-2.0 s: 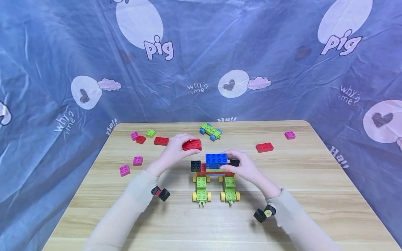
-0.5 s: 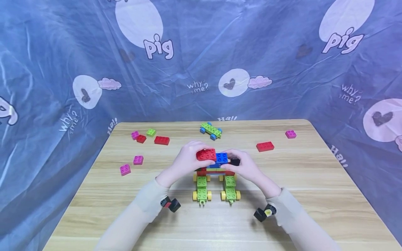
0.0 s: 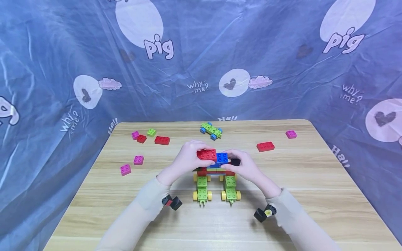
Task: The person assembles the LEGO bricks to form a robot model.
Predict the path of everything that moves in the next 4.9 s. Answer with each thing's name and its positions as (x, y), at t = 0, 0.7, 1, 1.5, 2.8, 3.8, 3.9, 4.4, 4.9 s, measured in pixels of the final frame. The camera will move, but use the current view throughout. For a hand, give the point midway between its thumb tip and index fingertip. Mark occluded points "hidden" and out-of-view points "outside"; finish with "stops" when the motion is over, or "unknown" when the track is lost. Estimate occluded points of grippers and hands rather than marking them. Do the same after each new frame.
right hand: (225, 161) (225, 161) (225, 161) (219, 162) stops

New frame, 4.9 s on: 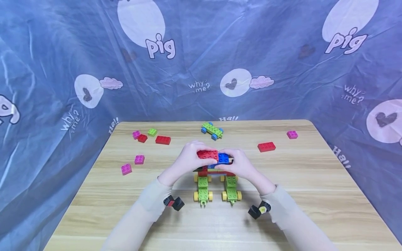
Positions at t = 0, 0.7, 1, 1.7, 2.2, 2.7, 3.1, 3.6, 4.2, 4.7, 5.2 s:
right hand: (219, 162) (219, 162) (219, 162) (220, 161) (228, 157) (254, 148) (269, 147) (271, 147) (269, 147) stops

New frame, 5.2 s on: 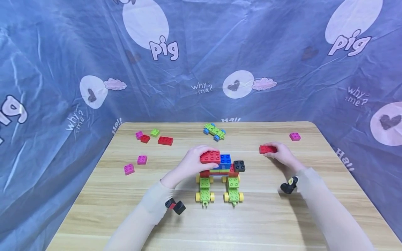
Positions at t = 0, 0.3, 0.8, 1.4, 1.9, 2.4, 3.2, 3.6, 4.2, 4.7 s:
red 2x4 brick: (268, 149) (268, 149) (263, 147) (249, 141) (237, 148) (233, 154) (231, 156) stops
right hand: (271, 150) (270, 150) (265, 147) (249, 141) (236, 149) (232, 156) (229, 158) stops

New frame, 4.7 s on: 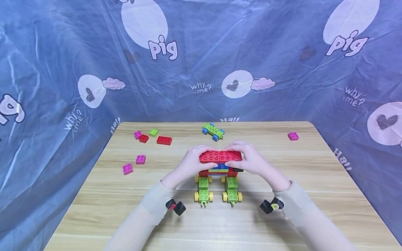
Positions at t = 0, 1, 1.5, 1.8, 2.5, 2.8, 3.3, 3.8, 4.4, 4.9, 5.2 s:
red 2x4 brick: (164, 140) (164, 140) (164, 140) (164, 140) (164, 140) (164, 140) (165, 140) (165, 141) (166, 141) (169, 138) (177, 134)
left hand: (221, 158) (222, 158) (219, 157) (208, 150) (174, 137) (169, 135) (170, 140) (170, 140) (171, 141) (175, 138) (184, 134)

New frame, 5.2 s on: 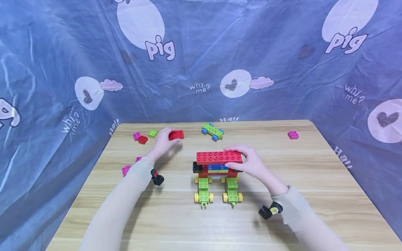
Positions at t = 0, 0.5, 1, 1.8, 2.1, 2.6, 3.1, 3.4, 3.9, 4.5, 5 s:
red 2x4 brick: (176, 135) (193, 133) (207, 144) (217, 151) stops
left hand: (182, 134) (202, 133) (218, 144) (229, 153) stops

